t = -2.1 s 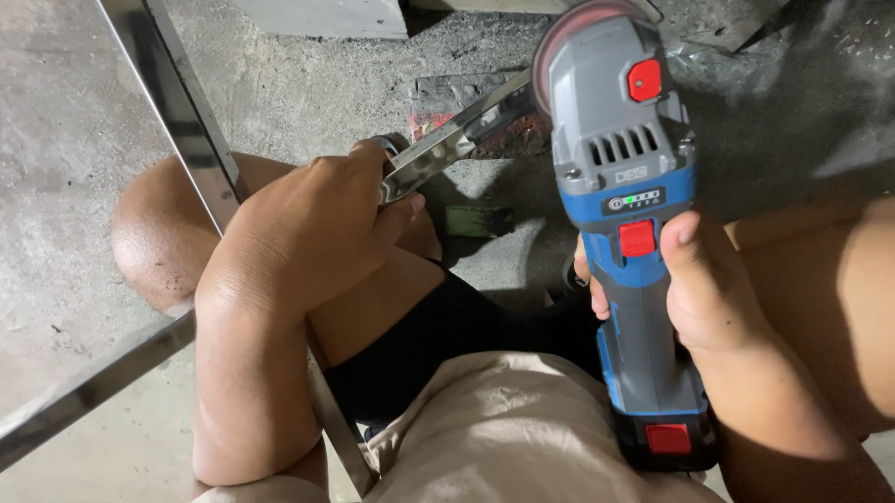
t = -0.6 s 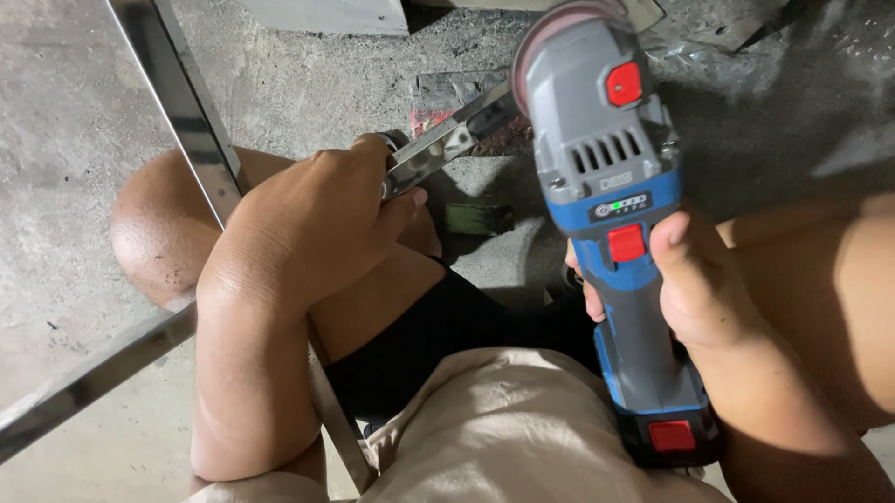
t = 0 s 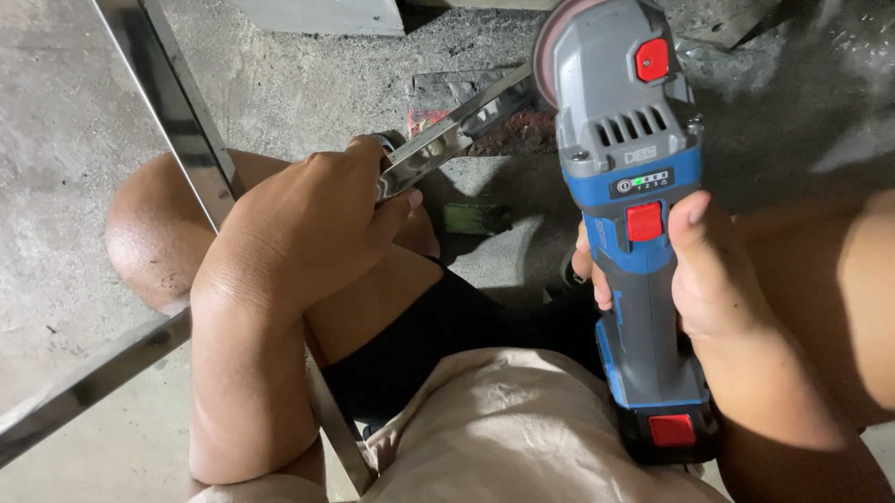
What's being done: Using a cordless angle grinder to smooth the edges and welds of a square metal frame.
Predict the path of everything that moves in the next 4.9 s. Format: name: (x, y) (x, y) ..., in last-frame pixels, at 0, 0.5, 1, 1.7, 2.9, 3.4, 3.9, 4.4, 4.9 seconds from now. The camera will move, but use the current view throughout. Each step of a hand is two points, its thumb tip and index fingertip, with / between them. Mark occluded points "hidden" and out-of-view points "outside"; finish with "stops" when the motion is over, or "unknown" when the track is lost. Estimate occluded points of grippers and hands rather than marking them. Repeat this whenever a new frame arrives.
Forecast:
blue and gray cordless angle grinder: (642, 215) (629, 224) (641, 216) (642, 213) (635, 225) (678, 224) (642, 230) (643, 219) (618, 238)
right hand: (699, 202)/(593, 204) (683, 214)/(586, 210) (701, 205)/(593, 205) (701, 200)/(592, 201) (687, 213)/(591, 206) (696, 230)/(623, 210) (661, 228)/(601, 205) (660, 219)/(605, 205) (633, 236)/(591, 208)

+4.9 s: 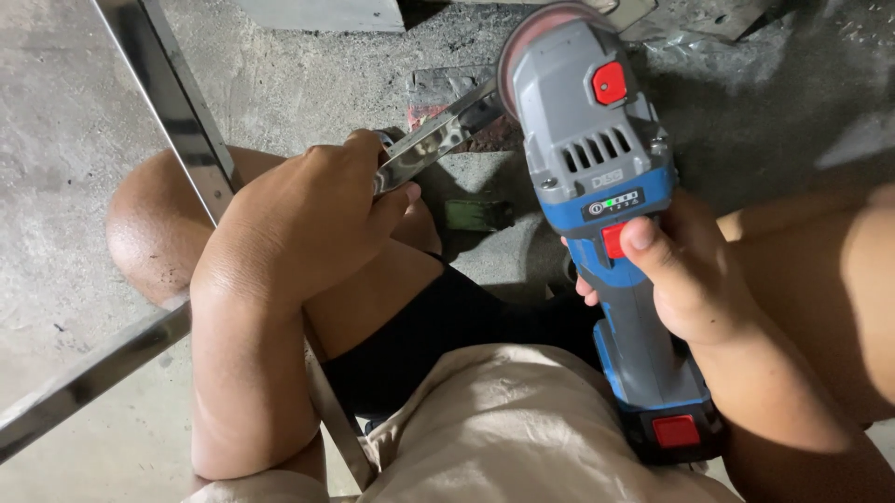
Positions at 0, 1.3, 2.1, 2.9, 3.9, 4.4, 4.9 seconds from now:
blue and gray cordless angle grinder: (618, 233) (612, 243) (598, 246) (617, 228) (604, 242) (623, 220) (613, 223)
right hand: (633, 231)/(592, 204) (627, 246)/(590, 202) (638, 235)/(578, 202) (659, 212)/(585, 202) (643, 231)/(582, 201) (664, 203)/(587, 200) (647, 214)/(579, 194)

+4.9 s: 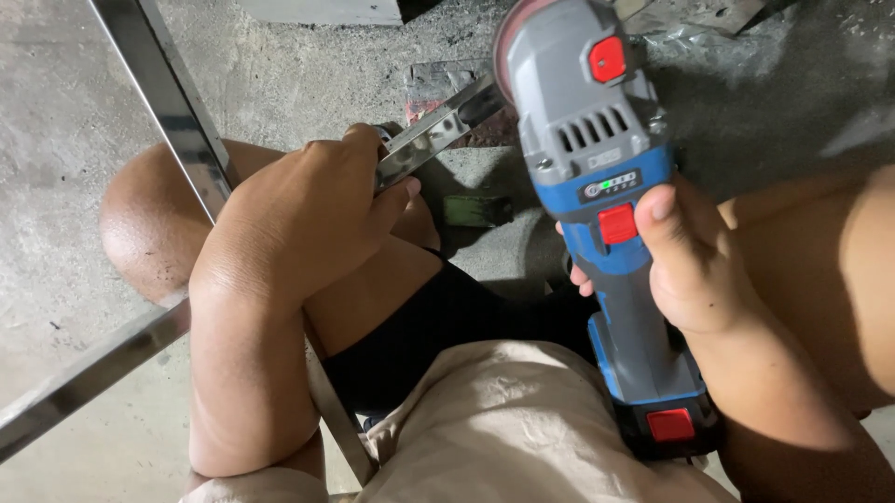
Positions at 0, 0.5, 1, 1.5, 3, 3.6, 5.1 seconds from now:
blue and gray cordless angle grinder: (615, 218) (598, 238) (616, 227) (621, 224) (603, 238) (654, 198) (641, 224)
right hand: (650, 208)/(581, 188) (639, 226)/(579, 192) (655, 218)/(586, 190) (658, 217)/(595, 188) (643, 227)/(581, 193) (708, 182)/(601, 200) (668, 223)/(605, 193)

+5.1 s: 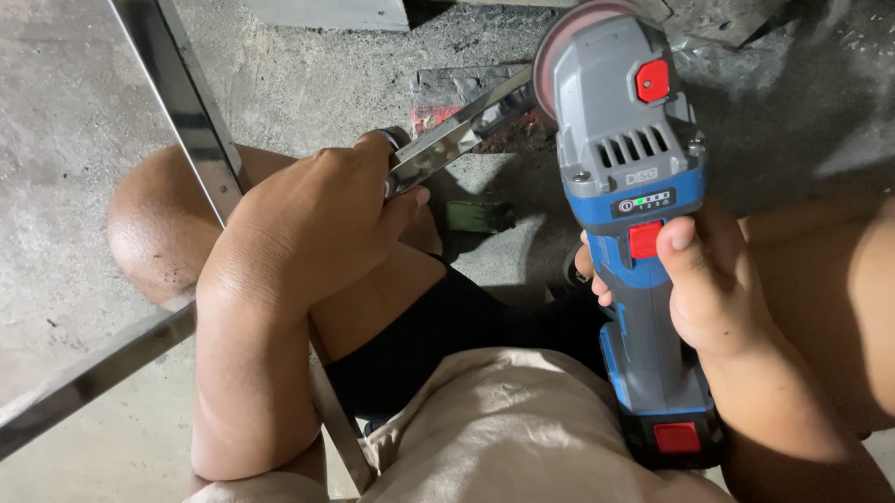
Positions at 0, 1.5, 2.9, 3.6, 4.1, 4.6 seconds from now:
blue and gray cordless angle grinder: (645, 232) (633, 236) (611, 248) (682, 221) (649, 225) (616, 254)
right hand: (673, 232)/(608, 200) (655, 232)/(604, 203) (655, 237)/(593, 196) (748, 207)/(622, 217) (701, 213)/(612, 205) (663, 243)/(600, 197)

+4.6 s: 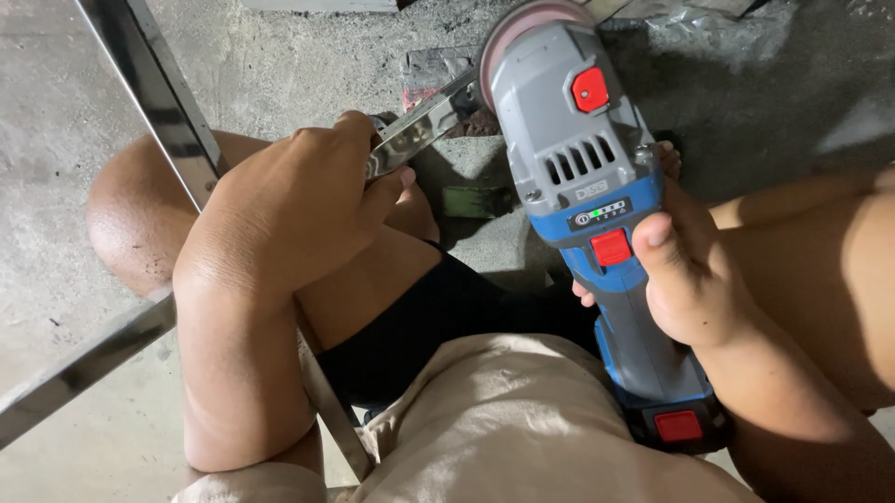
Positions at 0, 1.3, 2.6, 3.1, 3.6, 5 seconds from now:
right hand: (655, 228)/(592, 183) (634, 239)/(577, 202) (645, 233)/(582, 198) (654, 227)/(593, 182) (654, 220)/(590, 182) (646, 225)/(583, 185)

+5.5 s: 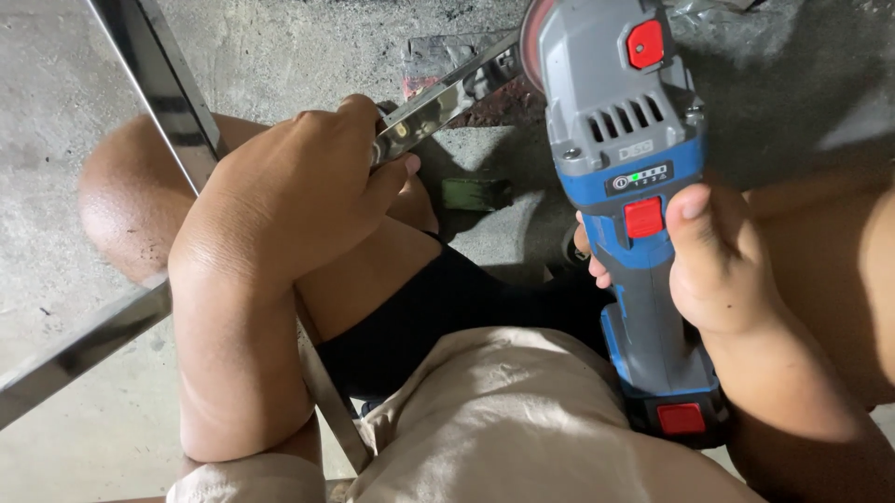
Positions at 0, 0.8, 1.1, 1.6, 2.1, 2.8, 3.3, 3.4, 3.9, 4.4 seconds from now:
blue and gray cordless angle grinder: (640, 211) (644, 213) (620, 232) (617, 234) (676, 221) (670, 223) (645, 222) (646, 217) (638, 222) (657, 207)
right hand: (691, 197)/(603, 200) (692, 200)/(606, 186) (664, 224)/(601, 181) (658, 225)/(601, 175) (726, 213)/(619, 173) (694, 207)/(604, 178) (667, 205)/(599, 181) (670, 201)/(599, 179) (660, 206)/(596, 179) (683, 186)/(605, 188)

